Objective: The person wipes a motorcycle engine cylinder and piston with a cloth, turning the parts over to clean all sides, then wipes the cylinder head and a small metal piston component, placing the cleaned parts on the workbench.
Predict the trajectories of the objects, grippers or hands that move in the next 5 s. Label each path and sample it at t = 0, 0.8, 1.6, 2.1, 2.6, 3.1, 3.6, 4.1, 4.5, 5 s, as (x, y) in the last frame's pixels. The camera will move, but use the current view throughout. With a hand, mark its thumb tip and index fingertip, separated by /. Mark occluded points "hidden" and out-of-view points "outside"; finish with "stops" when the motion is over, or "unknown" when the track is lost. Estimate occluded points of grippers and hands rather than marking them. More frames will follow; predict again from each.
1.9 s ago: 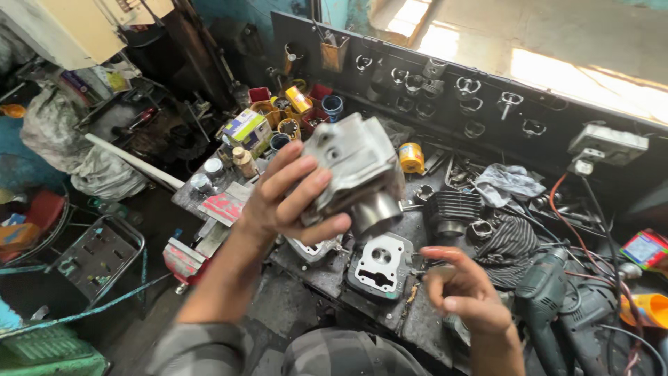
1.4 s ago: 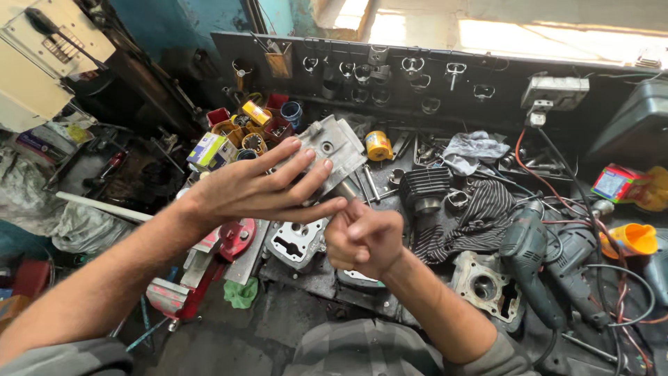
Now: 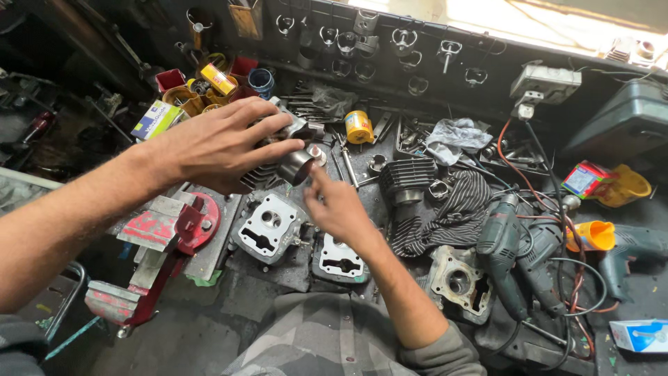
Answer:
silver finned engine cylinder: (282, 146) (282, 161) stops
black finned engine cylinder: (408, 181) (408, 181) (408, 181) (408, 181) (408, 181) (408, 181) (402, 177) (400, 205) stops
small white squeeze bottle: (316, 157) (316, 157) (316, 157) (328, 157) (341, 157) (476, 246) (497, 225) (465, 206) (460, 216) (473, 227)
left hand: (244, 168)/(300, 140) (278, 175)/(296, 131) (285, 161)/(300, 131) (257, 198)/(250, 176) (269, 194)/(268, 176) (434, 199)/(430, 154) (417, 175)/(393, 143) (389, 201)/(373, 176) (391, 205)/(376, 178) (395, 206)/(378, 178)
right hand: (300, 207)/(297, 170) (413, 274)/(408, 246) (371, 182)/(375, 144) (306, 167)/(298, 131) (346, 158)/(357, 122) (497, 243)/(483, 223) (517, 236)/(547, 194) (472, 226)/(522, 151) (466, 233)/(517, 166) (477, 243)/(538, 182)

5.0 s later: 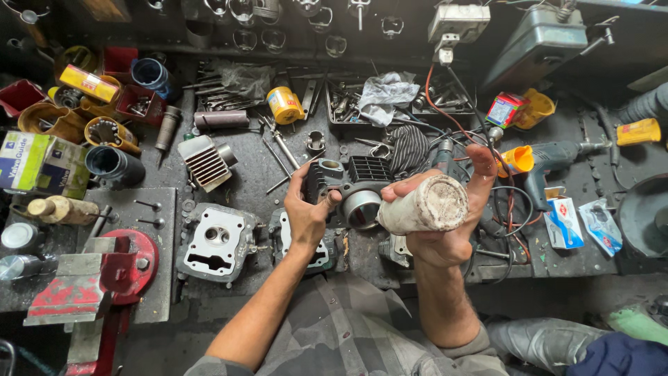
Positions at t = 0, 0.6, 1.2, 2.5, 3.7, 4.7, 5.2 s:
black finned engine cylinder: (350, 188) (240, 156) (172, 190) (276, 159) (247, 160) (259, 278) (274, 283)
small white squeeze bottle: (423, 207) (367, 140) (323, 171) (326, 163) stops
left hand: (342, 193)/(317, 163) (213, 201)/(163, 145) (136, 309)/(13, 230) (305, 171)/(236, 136) (220, 217)/(178, 172) (225, 235)/(294, 218) (251, 242)/(316, 231)
right hand: (432, 231)/(474, 148) (360, 161)/(361, 109) (306, 173)/(283, 137) (307, 216)/(303, 172) (316, 267)/(293, 202) (324, 294)/(291, 276) (313, 337)/(300, 329)

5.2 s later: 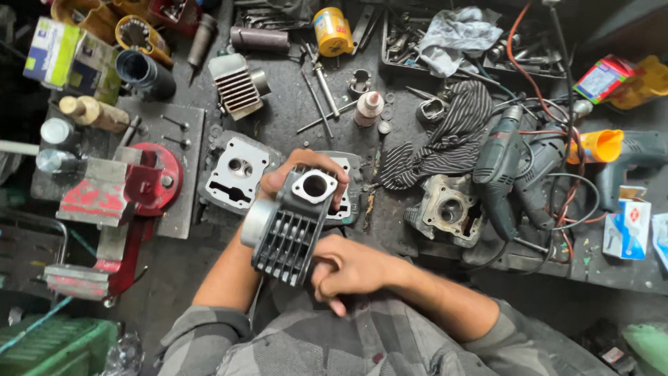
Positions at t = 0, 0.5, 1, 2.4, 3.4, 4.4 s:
black finned engine cylinder: (290, 230) (280, 211) (295, 227) (300, 102) stops
light grey cloth: (458, 38) (458, 38) (458, 38) (458, 38) (337, 138) (52, 349)
left hand: (271, 180)/(345, 182) (254, 161)/(330, 159) (281, 189)/(343, 187) (327, 117)/(327, 54) (357, 128)/(372, 104) (21, 357)/(39, 327)
right hand: (322, 289)/(309, 278) (338, 252)/(307, 216) (320, 261)/(319, 252) (422, 133)/(449, 87) (410, 127)/(428, 71) (358, 276)/(291, 251)

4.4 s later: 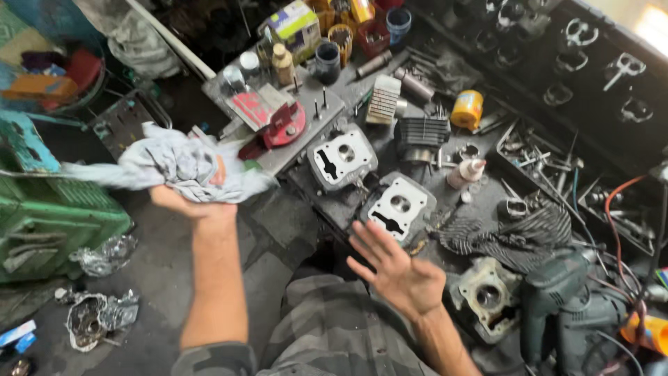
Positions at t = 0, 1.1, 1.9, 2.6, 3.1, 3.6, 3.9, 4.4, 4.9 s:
light grey cloth: (188, 167) (283, 229) (243, 204) (258, 287) (266, 292) (273, 262) (279, 248) (271, 231) (259, 224)
left hand: (157, 163)/(181, 153) (303, 206)/(284, 182) (177, 158)/(174, 157) (211, 227)/(234, 221) (169, 112)/(175, 102) (215, 85)/(223, 41) (221, 76)/(233, 42) (235, 67)/(267, 56) (237, 67)/(264, 52)
right hand: (415, 261)/(365, 221) (332, 240)/(328, 211) (245, 200)/(251, 195) (226, 250)/(248, 225) (226, 286)/(246, 258) (233, 244)/(252, 216) (238, 220)/(263, 196) (243, 193)/(270, 175) (239, 195)/(271, 179)

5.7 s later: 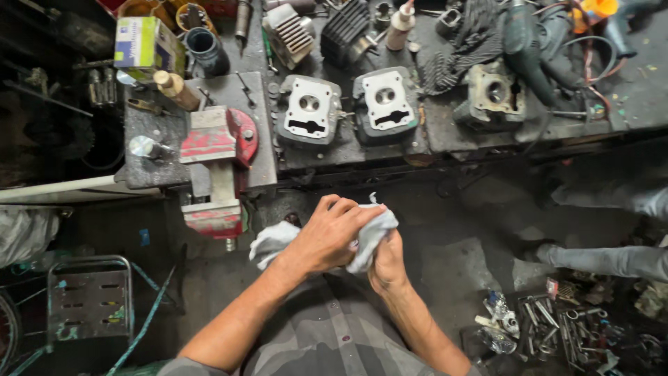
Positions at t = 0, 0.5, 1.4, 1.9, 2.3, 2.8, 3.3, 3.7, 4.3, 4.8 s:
light grey cloth: (365, 232) (414, 250) (414, 130) (379, 130) (407, 126) (412, 103) (430, 132) (469, 71) (417, 90) (395, 76)
small silver piston: hidden hidden (395, 134) (396, 121) (396, 112) (403, 111) (423, 115) (373, 107) (388, 96) hidden
left hand: (352, 245)/(384, 205) (401, 258)/(423, 230) (391, 160)/(389, 110) (369, 141)/(372, 86) (409, 133)/(397, 82) (414, 122)/(387, 90) (416, 138)/(392, 109) (370, 116)/(351, 96) (396, 119)/(382, 71) (389, 107)/(370, 48)
right hand: (380, 225)/(368, 209) (432, 232)/(413, 220) (398, 134)/(409, 116) (389, 140)/(380, 133) (404, 124)/(396, 121) (424, 101)/(410, 107) (430, 101)/(420, 124) (477, 70)/(456, 82) (411, 109)/(403, 90) (398, 105)/(390, 90)

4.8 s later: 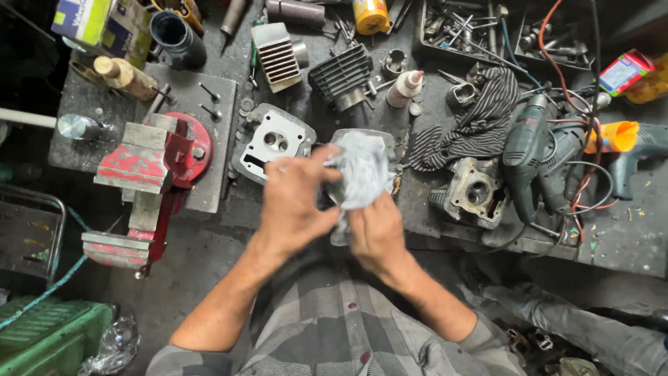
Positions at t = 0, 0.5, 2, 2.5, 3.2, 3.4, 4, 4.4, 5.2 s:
light grey cloth: (361, 172) (357, 176) (381, 198) (367, 169) (357, 211) (357, 202) (359, 209) (354, 214) (450, 146)
small silver piston: hidden hidden (362, 201) (363, 199) (331, 173) (278, 146) (344, 215) (334, 215) (297, 198)
left hand: (342, 207)/(333, 149) (342, 212)/(353, 159) (373, 218)/(369, 171) (366, 219)/(351, 171) (345, 196)/(314, 147) (284, 163)/(256, 124) (351, 231)/(348, 177) (357, 232)/(335, 188) (306, 215)/(257, 179)
right hand: (354, 206)/(351, 186) (361, 198)/(350, 185) (376, 187)/(365, 166) (386, 183)/(359, 168) (356, 203)/(352, 163) (391, 195)/(359, 167) (362, 200)/(348, 183) (358, 214)/(359, 205) (450, 115)/(463, 94)

